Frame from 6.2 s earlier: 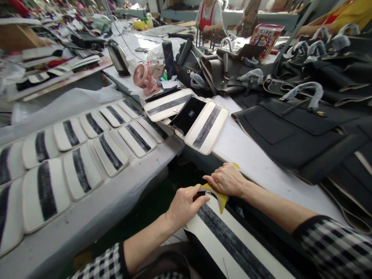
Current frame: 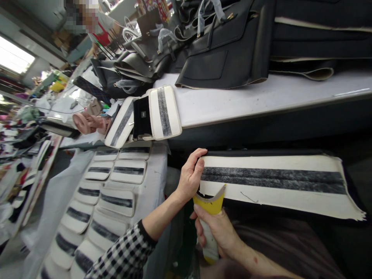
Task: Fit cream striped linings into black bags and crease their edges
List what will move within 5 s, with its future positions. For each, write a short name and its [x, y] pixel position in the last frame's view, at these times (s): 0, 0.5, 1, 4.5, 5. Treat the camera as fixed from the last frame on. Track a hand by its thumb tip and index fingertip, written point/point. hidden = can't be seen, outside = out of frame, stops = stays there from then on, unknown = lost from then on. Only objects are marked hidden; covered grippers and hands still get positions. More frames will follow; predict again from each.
yellow scraper with pale handle: [209, 219] [208, 214] [212, 205] [284, 87] [284, 87]
black bag with cream striped lining: [273, 182] [274, 183] [269, 183] hidden [295, 170]
left hand: [202, 159]/[208, 153] [203, 157]/[207, 150] [205, 150]/[208, 146] unknown
right hand: [196, 204]/[193, 218] [192, 197]/[191, 214] [192, 190]/[194, 207] unknown

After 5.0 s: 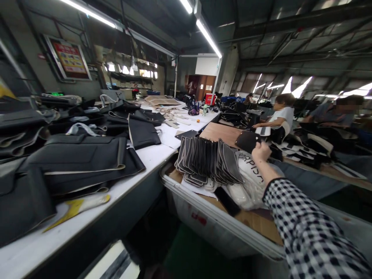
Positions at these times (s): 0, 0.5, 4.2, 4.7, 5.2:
black bag with cream striped lining: [116, 265] [116, 265] outside outside outside
black base panel with metal studs: [249, 142] [148, 181] hidden hidden hidden
right hand: [250, 142]/[251, 143] [155, 188]/[157, 174] [72, 252]/[94, 257] outside outside

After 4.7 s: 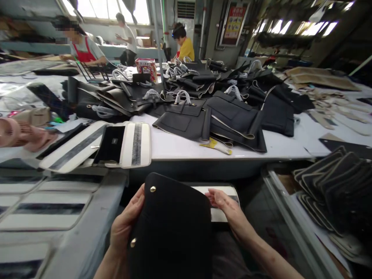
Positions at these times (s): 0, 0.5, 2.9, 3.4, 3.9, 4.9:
black bag with cream striped lining: [220, 203] [220, 203] [199, 180] [195, 180] [197, 182] hidden
black base panel with metal studs: [171, 232] [181, 230] [199, 202] [202, 202] [202, 203] [202, 206]
left hand: [149, 197]/[151, 187] [133, 200]/[135, 194] [168, 186]/[162, 184] [165, 185]/[165, 182] [166, 185]/[165, 183] [160, 205]/[156, 210]
right hand: [218, 192]/[208, 192] [239, 210]/[232, 208] [234, 185]/[232, 183] unknown

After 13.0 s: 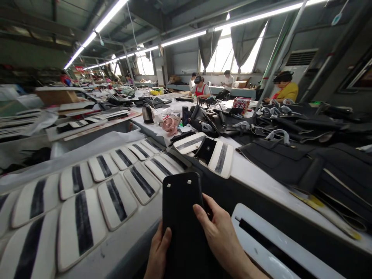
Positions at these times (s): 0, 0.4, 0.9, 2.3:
black bag with cream striped lining: [203, 213] [197, 188] [196, 183] [222, 200]
black base panel with metal studs: [183, 229] [179, 234] [198, 238] [225, 252]
left hand: [169, 226]/[173, 213] [162, 216]/[165, 206] [183, 204]/[187, 205] [204, 206]/[204, 223]
right hand: [196, 203]/[194, 191] [190, 199]/[188, 192] [207, 196]/[207, 196] [244, 214]/[244, 227]

